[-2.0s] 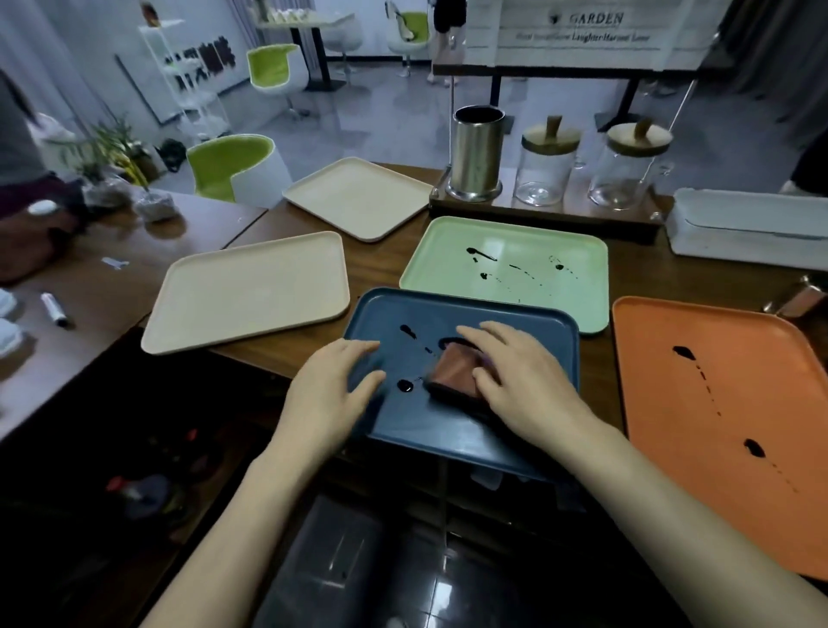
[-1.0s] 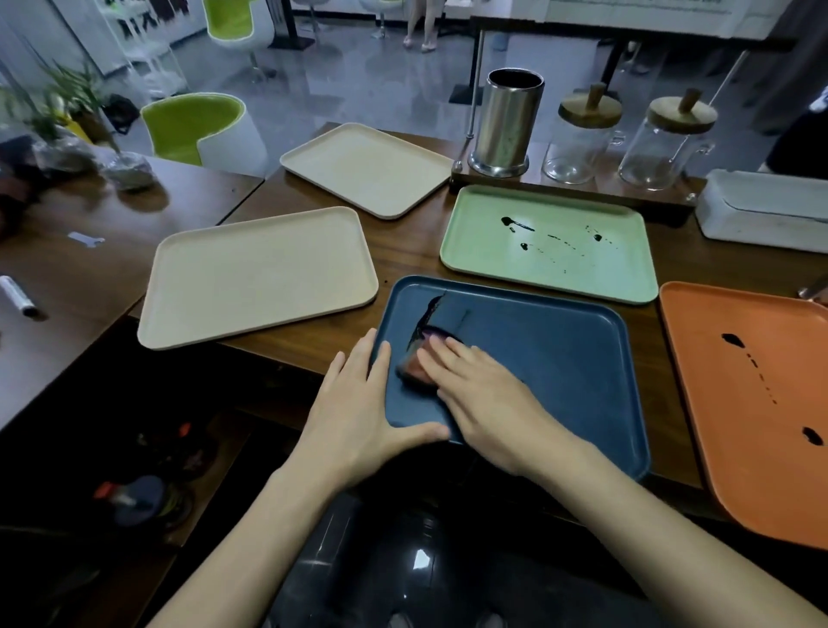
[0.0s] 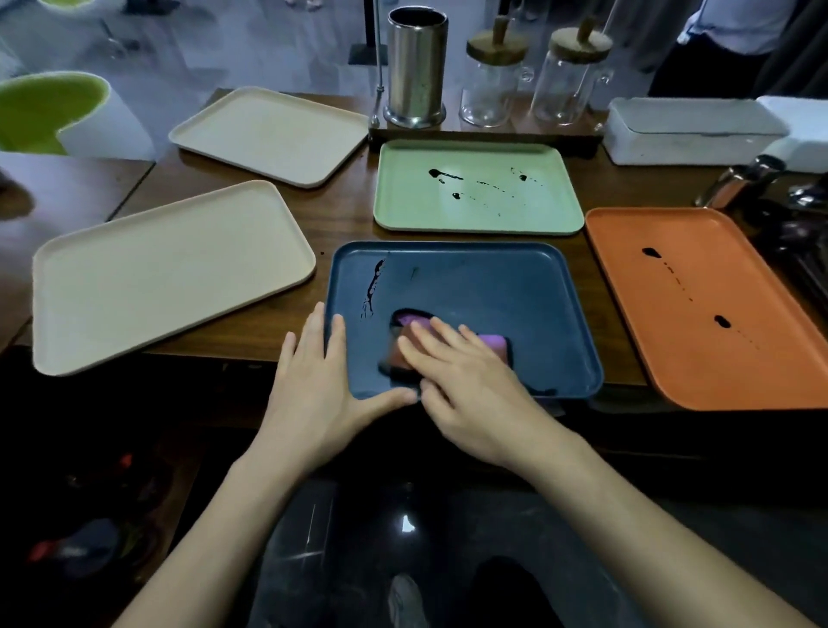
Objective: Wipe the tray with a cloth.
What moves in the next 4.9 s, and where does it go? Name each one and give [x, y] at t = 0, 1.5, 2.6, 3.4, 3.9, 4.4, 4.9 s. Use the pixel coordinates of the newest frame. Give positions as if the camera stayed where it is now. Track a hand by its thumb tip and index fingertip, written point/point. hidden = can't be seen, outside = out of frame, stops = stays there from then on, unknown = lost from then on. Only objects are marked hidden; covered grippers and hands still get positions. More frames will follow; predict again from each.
purple and brown cloth: [427, 347] [518, 347] [502, 345] [462, 340] [392, 312] [366, 310] [481, 307]
dark blue tray: [459, 317] [479, 308] [475, 306] [477, 313] [482, 308] [479, 309] [488, 300]
left hand: [419, 386]/[332, 302] [415, 374]/[317, 319] [414, 376]/[315, 313] [419, 376]/[314, 313] [420, 373]/[318, 311] [415, 374]/[313, 313] [425, 373]/[320, 315]
right hand: [431, 375]/[406, 338] [537, 395]/[511, 365] [528, 365]/[478, 359] [460, 389]/[429, 350] [387, 340]/[367, 320] [391, 332]/[349, 312] [510, 335]/[462, 303]

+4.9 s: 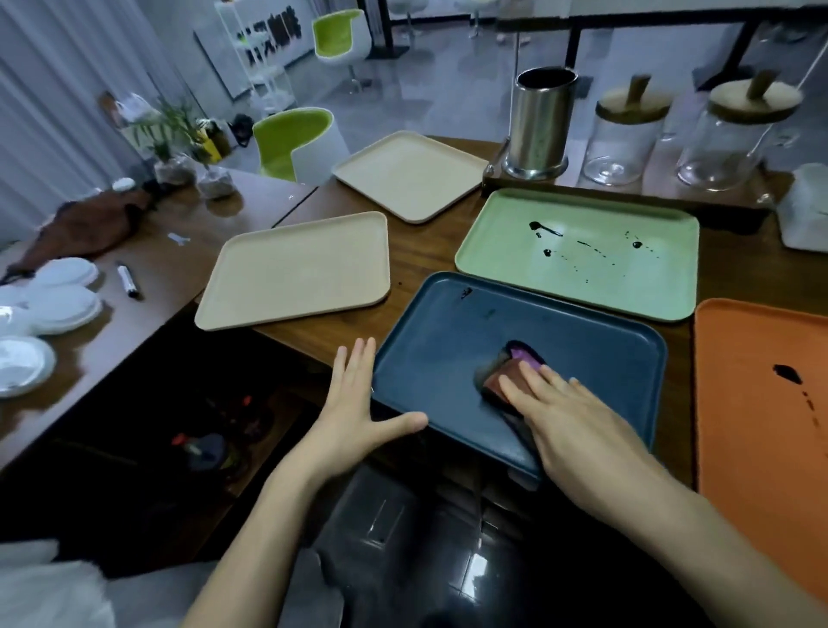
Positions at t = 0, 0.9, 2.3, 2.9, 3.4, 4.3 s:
purple and brown cloth: [512, 374] [496, 381] [500, 368] [499, 362] [439, 281] [434, 279]
left hand: [429, 420]/[370, 337] [425, 413]/[387, 337] [433, 417]/[393, 341] [426, 410]/[389, 335] [429, 415]/[394, 338] [423, 366]/[410, 304]
right hand: [535, 414]/[495, 364] [501, 424]/[485, 368] [511, 400]/[495, 356] [511, 391]/[495, 347] [446, 321]/[433, 288] [421, 300]/[424, 286]

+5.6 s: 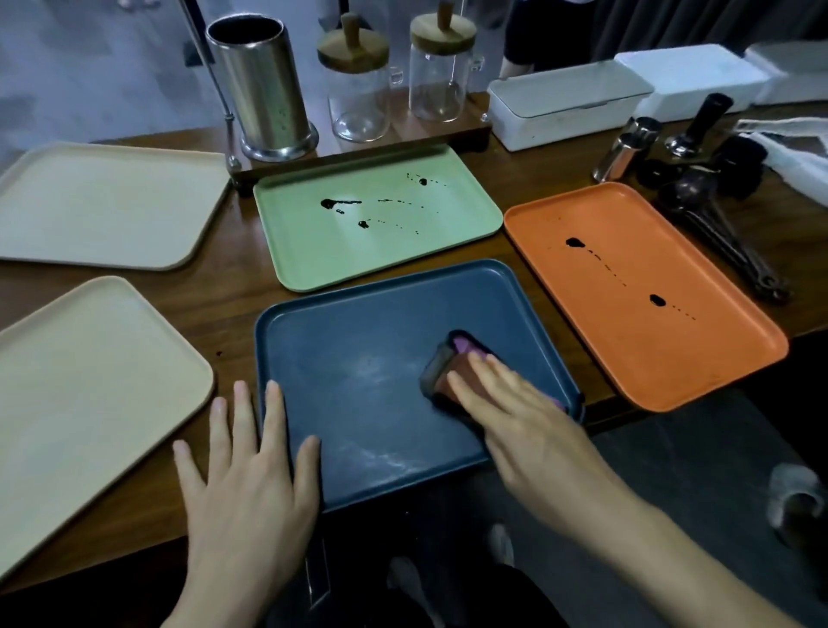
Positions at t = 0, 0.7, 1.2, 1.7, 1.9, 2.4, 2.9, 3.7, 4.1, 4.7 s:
purple and brown cloth: [458, 373] [320, 365] [404, 323] [412, 420] [466, 382] [336, 347] [365, 189] [373, 227] [364, 184] [364, 248]
left hand: [300, 426]/[268, 376] [307, 424]/[270, 375] [356, 484]/[260, 372] [362, 492]/[252, 367] [368, 493]/[272, 370] [367, 496]/[263, 369] [317, 248]/[259, 196] [282, 259]/[256, 225] stops
right hand: [495, 425]/[457, 367] [348, 418]/[309, 376] [425, 365]/[393, 322] [457, 440]/[392, 427] [511, 411]/[452, 380] [363, 380]/[328, 353] [391, 207]/[355, 179] [388, 253]/[366, 224] [378, 199]/[358, 176] [390, 259]/[350, 248]

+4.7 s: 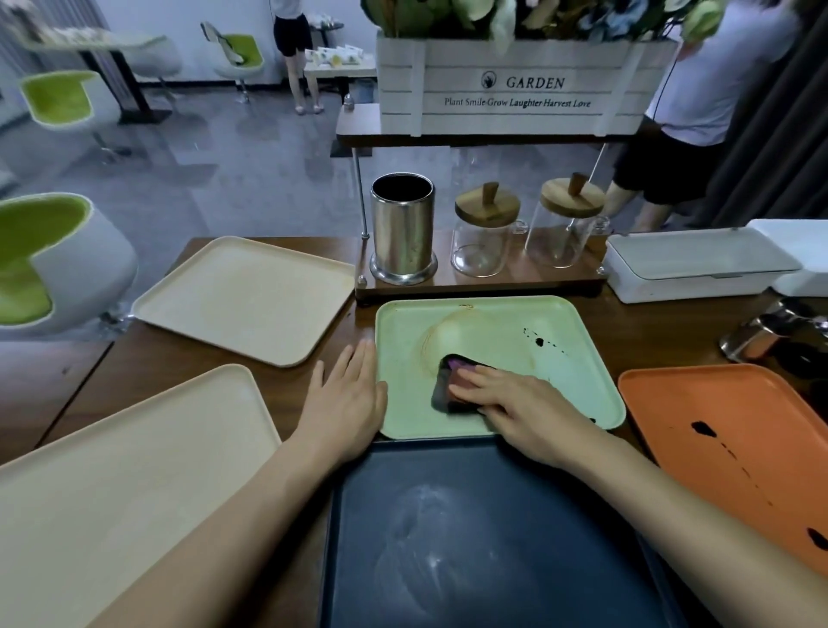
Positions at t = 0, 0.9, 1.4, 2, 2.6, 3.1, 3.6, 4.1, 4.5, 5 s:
purple and brown cloth: [461, 385] [497, 333] [532, 338] [538, 392] [501, 396] [427, 345] [426, 321] [522, 317] [469, 326] [460, 394]
left hand: [378, 376]/[368, 335] [380, 379]/[385, 344] [382, 378]/[385, 342] [380, 377]/[386, 343] [390, 412]/[380, 343] [386, 419]/[379, 347] [400, 407]/[386, 338] [400, 408]/[389, 352] [402, 408]/[390, 352] [405, 410]/[383, 342]
right hand: [485, 402]/[447, 382] [516, 357]/[488, 328] [527, 364]/[523, 335] [549, 414]/[521, 389] [448, 428]/[437, 409] [412, 350]/[398, 335] [391, 334]/[393, 311] [515, 328]/[511, 304] [444, 340]/[436, 318] [452, 413]/[429, 388]

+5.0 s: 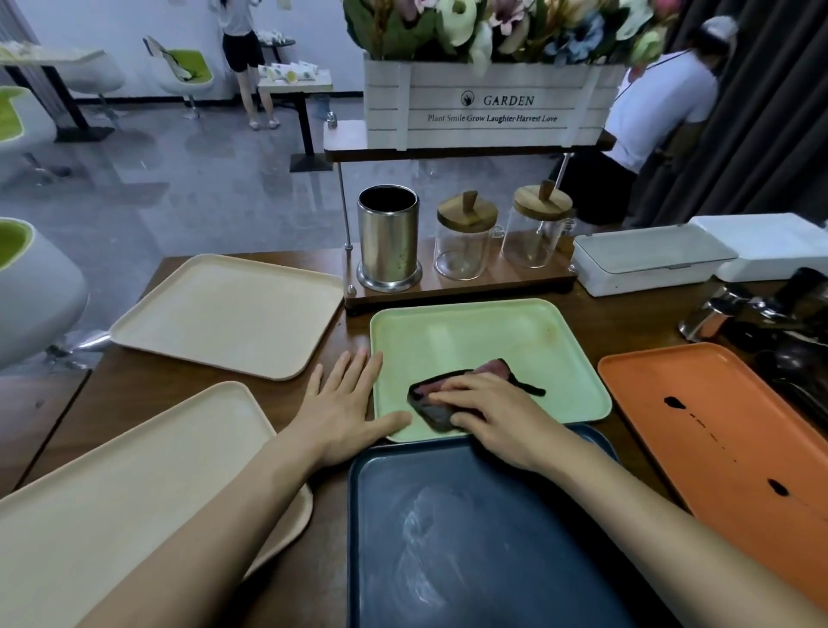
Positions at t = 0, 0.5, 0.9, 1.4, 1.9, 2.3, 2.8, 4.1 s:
purple and brown cloth: [459, 391] [504, 314] [437, 383] [472, 374] [504, 361] [492, 369] [464, 375] [521, 293]
left hand: [408, 411]/[378, 348] [406, 415]/[385, 358] [407, 411]/[385, 356] [428, 376]/[419, 347] [457, 347]/[446, 339] [456, 357]/[448, 355] [378, 347]/[356, 336] [414, 346]/[419, 330]
right hand: [453, 409]/[429, 388] [506, 319]/[502, 300] [450, 407]/[425, 362] [479, 331]/[481, 344] [518, 291]/[509, 298] [518, 291]/[499, 289] [541, 329]/[535, 334] [540, 255]/[527, 260]

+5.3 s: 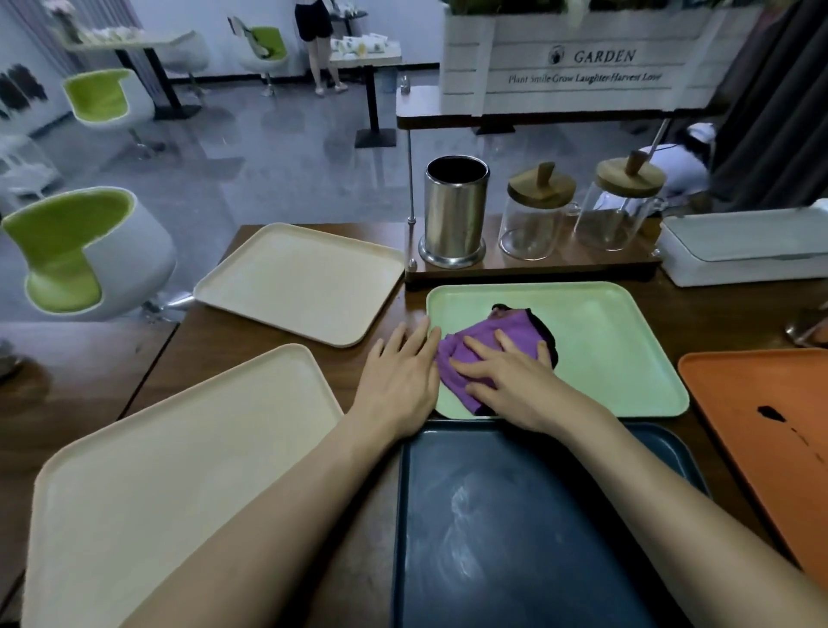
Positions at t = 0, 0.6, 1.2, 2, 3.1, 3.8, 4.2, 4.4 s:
purple and brown cloth: [494, 356] [486, 363] [500, 353] [581, 305] [597, 352] [594, 295] [466, 306] [472, 304]
right hand: [468, 380]/[442, 358] [450, 396]/[431, 372] [468, 380]/[456, 344] [564, 310]/[561, 290] [583, 370]/[575, 336] [572, 309]/[589, 306] [457, 328]/[448, 309] [464, 323]/[455, 302]

